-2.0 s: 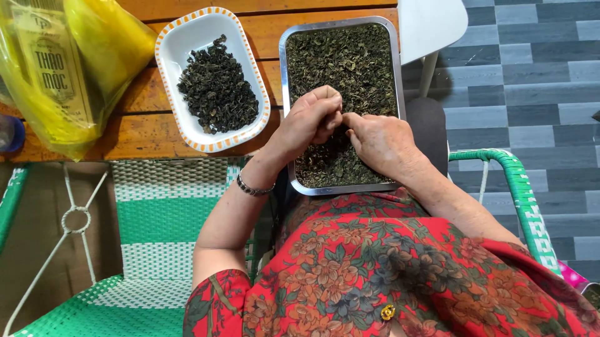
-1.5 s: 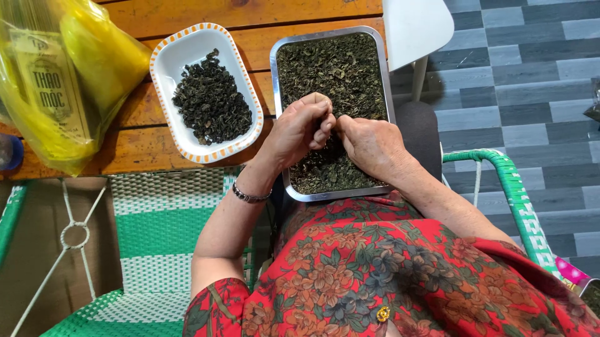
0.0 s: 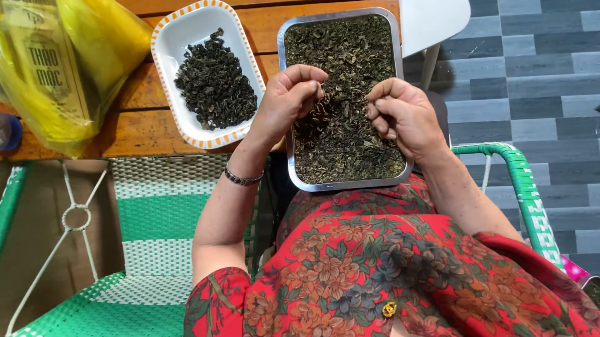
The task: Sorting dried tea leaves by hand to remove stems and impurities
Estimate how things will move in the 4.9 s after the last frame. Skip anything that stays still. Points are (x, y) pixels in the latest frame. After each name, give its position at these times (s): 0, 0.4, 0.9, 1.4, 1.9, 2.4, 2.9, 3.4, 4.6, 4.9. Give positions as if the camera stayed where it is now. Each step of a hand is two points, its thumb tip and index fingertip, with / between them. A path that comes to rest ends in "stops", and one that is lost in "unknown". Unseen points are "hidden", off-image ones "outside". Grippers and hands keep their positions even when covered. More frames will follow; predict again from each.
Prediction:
small handful of dried tea leaves: (387, 119) (394, 119) (392, 114) (399, 121) (400, 118) (400, 117) hidden hidden (211, 72) hidden
left hand: (314, 86)/(324, 76) (360, 124)/(363, 109) (355, 125)/(354, 118) (351, 118)/(348, 117) (339, 91)/(350, 94) (341, 91)/(345, 96) (326, 102)/(327, 97) (325, 101)/(328, 97) (168, 41)/(182, 29) (178, 43)/(179, 26)
right hand: (377, 103)/(372, 96) (388, 100)/(379, 95) (389, 94)/(378, 99) (396, 86)/(390, 116) (406, 82)/(392, 113) (403, 84)/(389, 109) (375, 94)/(367, 87) (362, 91)/(358, 88) (197, 56)/(203, 58) (205, 16)/(197, 22)

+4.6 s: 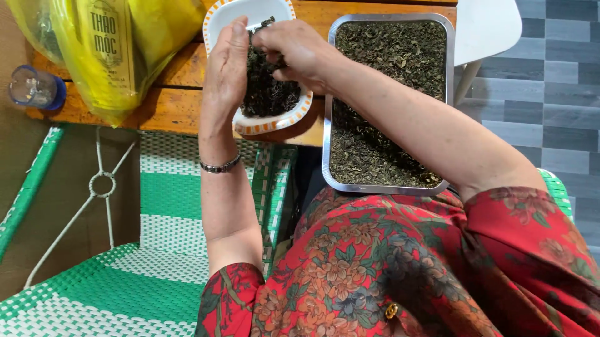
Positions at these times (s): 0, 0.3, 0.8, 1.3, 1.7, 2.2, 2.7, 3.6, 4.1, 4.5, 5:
left hand: (239, 26)/(247, 16) (247, 30)/(245, 12) (383, 107)/(387, 97) (390, 135)/(387, 130) (386, 136)/(385, 130) (399, 131)/(393, 126) (403, 126)/(398, 124) (394, 84)/(402, 74) (392, 89)/(400, 82) (394, 91)/(402, 85) (396, 93)/(403, 86)
right hand: (259, 45)/(264, 47) (279, 6)/(267, 11) (427, 93)/(432, 80) (440, 106)/(435, 93) (439, 110)/(436, 96) (436, 112)/(436, 97) (434, 113)/(436, 97) (425, 114)/(430, 96) stops

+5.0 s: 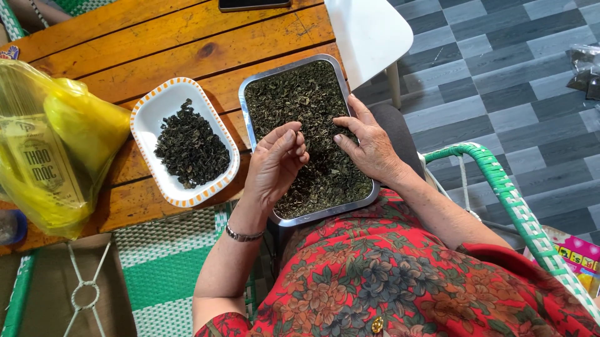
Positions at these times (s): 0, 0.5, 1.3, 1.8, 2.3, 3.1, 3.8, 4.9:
left hand: (293, 133)/(299, 125) (262, 119)/(266, 111) (278, 129)/(282, 116) (296, 136)/(299, 124) (298, 136)/(301, 125) (286, 131)/(289, 120) stops
right hand: (336, 138)/(334, 120) (340, 123)/(339, 119) (318, 144)/(324, 139) (321, 145)/(323, 138) (317, 145)/(321, 141) (347, 123)/(342, 114) (313, 126)/(316, 121) (324, 107)/(322, 119)

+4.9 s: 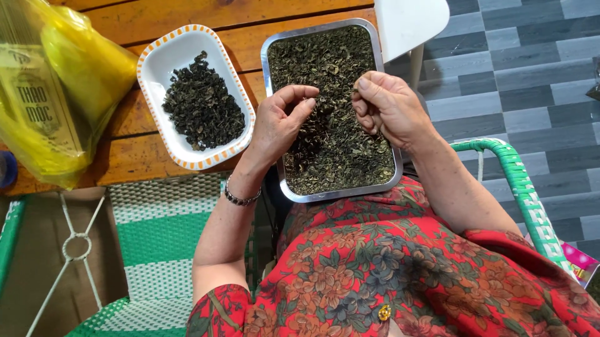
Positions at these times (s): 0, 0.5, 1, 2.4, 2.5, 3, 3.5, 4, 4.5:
left hand: (315, 98)/(319, 88) (317, 113)/(322, 109) (340, 145)/(338, 140) (291, 130)/(293, 123) (291, 134)/(293, 125) (298, 135)/(296, 124) (314, 142)/(300, 126) (295, 140)/(279, 130) (305, 148)/(308, 121)
right hand: (360, 79)/(354, 92) (372, 96)/(367, 92) (378, 121)/(378, 115) (364, 113)/(369, 110) (359, 116)/(360, 108) (367, 126)/(366, 119) (353, 131)/(353, 113) (354, 80)/(349, 64) (353, 111)/(344, 100)

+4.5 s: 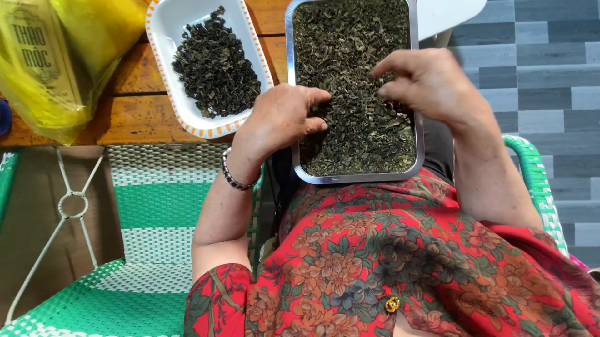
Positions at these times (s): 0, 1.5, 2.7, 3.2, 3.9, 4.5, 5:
left hand: (324, 126)/(330, 97) (323, 112)/(321, 91) (336, 121)/(334, 101) (347, 106)/(348, 92) (324, 95)/(324, 91) (342, 107)/(345, 110) (312, 88)/(310, 83)
right hand: (380, 91)/(373, 77) (381, 76)/(376, 74) (393, 25)/(381, 57) (367, 110)/(358, 95) (377, 91)/(373, 77) (382, 93)/(380, 86) (338, 150)/(330, 131)

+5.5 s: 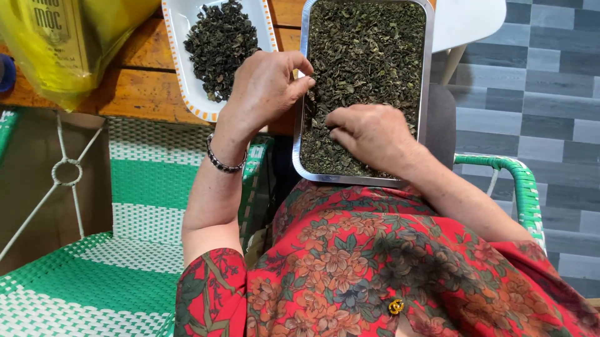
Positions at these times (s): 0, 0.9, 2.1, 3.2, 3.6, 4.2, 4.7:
left hand: (312, 80)/(310, 74) (347, 101)/(348, 93) (330, 103)/(327, 104) (332, 95)/(336, 98) (336, 81)/(333, 83) (319, 75)/(329, 69) (320, 72)/(329, 72)
right hand: (331, 131)/(330, 124) (383, 75)/(382, 82) (355, 122)/(355, 123) (382, 113)/(377, 107) (371, 115)/(373, 106) (362, 109)/(360, 102) (382, 109)/(386, 104)

